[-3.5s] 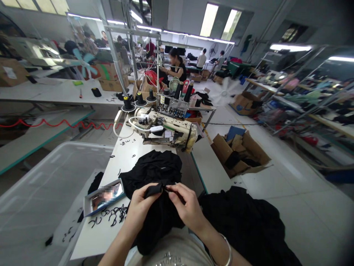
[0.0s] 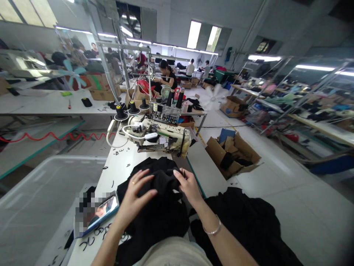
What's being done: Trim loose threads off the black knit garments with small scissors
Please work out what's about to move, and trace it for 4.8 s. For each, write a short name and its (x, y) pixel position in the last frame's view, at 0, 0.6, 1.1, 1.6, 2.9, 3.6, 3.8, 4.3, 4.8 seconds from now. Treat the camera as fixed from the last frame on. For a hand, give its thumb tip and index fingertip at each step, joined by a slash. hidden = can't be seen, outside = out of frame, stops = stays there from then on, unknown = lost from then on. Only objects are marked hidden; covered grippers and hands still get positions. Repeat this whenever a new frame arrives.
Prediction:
small thread scissors: (183, 174) (176, 203) (173, 194) (175, 190) (189, 190) (187, 186) (174, 192) (174, 196) hidden
black knit garment: (160, 191) (150, 192) (152, 192) (157, 196) (165, 215) (166, 215) (166, 218) (164, 223) (239, 223)
left hand: (155, 190)/(153, 176) (131, 175)/(146, 165) (141, 180)/(151, 170) (148, 184)/(161, 178) (169, 191)/(174, 185) (167, 191)/(169, 192) (165, 193)/(168, 193) (168, 199)/(171, 199) (173, 191)/(175, 189)
right hand: (175, 172)/(181, 182) (166, 200)/(161, 188) (167, 190)/(160, 178) (167, 190)/(161, 185) (176, 184)/(173, 190) (179, 186)/(178, 182) (177, 196)/(172, 196) (177, 195)/(173, 200) (276, 216)/(279, 217)

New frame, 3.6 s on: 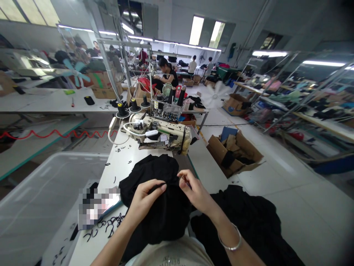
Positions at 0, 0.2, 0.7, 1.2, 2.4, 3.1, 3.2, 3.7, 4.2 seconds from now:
small thread scissors: (185, 182) (173, 187) (173, 190) hidden (199, 161) (177, 194) (178, 193) (183, 191) (188, 188)
black knit garment: (164, 208) (164, 211) (162, 216) (238, 219) (244, 226) stops
black knit garment: hidden hidden hidden (151, 175) (174, 183) (162, 179) (164, 179) (166, 188) (164, 189)
left hand: (166, 186)/(168, 187) (164, 188)/(167, 188) (167, 194)/(170, 194) (173, 187)/(175, 185) (162, 179)/(162, 181) (157, 169)/(159, 174) (163, 174)/(160, 182) (166, 185)/(167, 169) (162, 185)/(150, 192)
right hand: (178, 181)/(177, 177) (176, 191)/(170, 191) (175, 190)/(171, 194) (274, 211)/(278, 213) (188, 160)/(184, 158) (168, 188)/(161, 185) (162, 188)/(157, 181) (171, 194)/(170, 194) (174, 189)/(173, 168)

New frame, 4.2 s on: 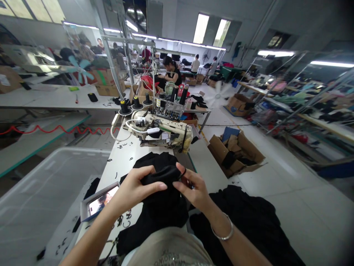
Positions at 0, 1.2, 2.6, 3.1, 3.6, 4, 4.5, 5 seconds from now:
small thread scissors: (188, 184) (173, 173) hidden hidden hidden hidden (191, 174) hidden
black knit garment: (164, 185) (158, 202) (241, 211) stops
black knit garment: hidden hidden (152, 171) (151, 172) (165, 165) (163, 172) (162, 179) (161, 184)
left hand: (163, 181)/(151, 187) (158, 179)/(161, 177) (166, 171)/(166, 167) (165, 175)/(164, 171) (157, 156)/(159, 155) (156, 183)/(156, 161) (153, 164)/(153, 172) (150, 166)/(154, 159)
right hand: (174, 185)/(174, 165) (168, 177)/(168, 169) unknown

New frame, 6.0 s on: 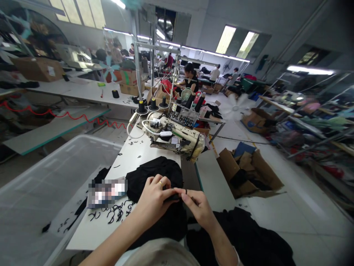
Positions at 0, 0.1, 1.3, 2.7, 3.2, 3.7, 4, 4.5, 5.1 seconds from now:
small thread scissors: hidden hidden (188, 191) hidden hidden (179, 199) (188, 194) (207, 219) (186, 191)
black knit garment: (168, 213) (168, 211) (171, 213) hidden (268, 260) stops
black knit garment: hidden hidden (162, 172) (162, 172) (172, 185) (176, 196) (170, 191) (172, 185) (178, 189)
left hand: (177, 199)/(178, 194) (177, 197)/(180, 188) (171, 198)/(169, 202) (175, 176)/(174, 177) (176, 191)/(174, 189) (179, 236)/(178, 228) (174, 195)/(171, 202) (174, 180)/(169, 186) (173, 179)/(174, 176)
right hand: (182, 195)/(174, 190) (182, 195)/(173, 188) (178, 186)/(180, 192) unknown

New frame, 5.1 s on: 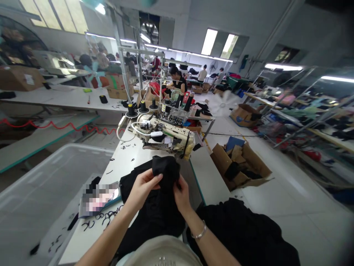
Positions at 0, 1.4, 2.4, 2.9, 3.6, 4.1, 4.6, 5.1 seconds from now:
small thread scissors: (178, 185) (175, 186) (164, 186) (191, 194) (226, 205) (209, 189) (191, 173) (179, 184)
black knit garment: (165, 181) (161, 196) (162, 204) (202, 221) (255, 243) stops
black knit garment: hidden hidden (150, 172) (154, 176) (168, 176) (164, 185) (157, 175) (160, 188)
left hand: (163, 175)/(164, 172) (159, 188)/(160, 190) (163, 192)/(166, 192) (174, 174)/(174, 172) (163, 157)/(164, 160) (152, 164)/(152, 162) (126, 179)/(127, 177) (170, 178)/(168, 170)
right hand: (173, 180)/(169, 176) (174, 178)/(170, 178) (168, 190)/(164, 186) unknown

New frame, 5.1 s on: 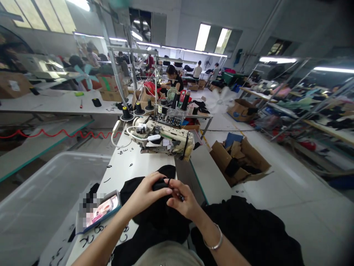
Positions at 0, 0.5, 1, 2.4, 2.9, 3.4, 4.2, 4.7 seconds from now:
small thread scissors: (179, 196) (174, 194) (179, 188) hidden hidden hidden (174, 191) (181, 187)
black knit garment: (159, 203) (156, 205) (159, 210) hidden (249, 233) stops
black knit garment: hidden hidden hidden (148, 185) (148, 185) (152, 190) (161, 201) (155, 195)
left hand: (169, 188)/(167, 179) (158, 180)/(157, 180) (157, 188)/(158, 186) (143, 192)/(148, 190) (103, 206)/(108, 202) (115, 191)/(119, 192) (164, 178)/(155, 184) (150, 180)/(147, 173)
right hand: (166, 202)/(163, 184) (163, 195)/(158, 177) (170, 186)/(164, 180) unknown

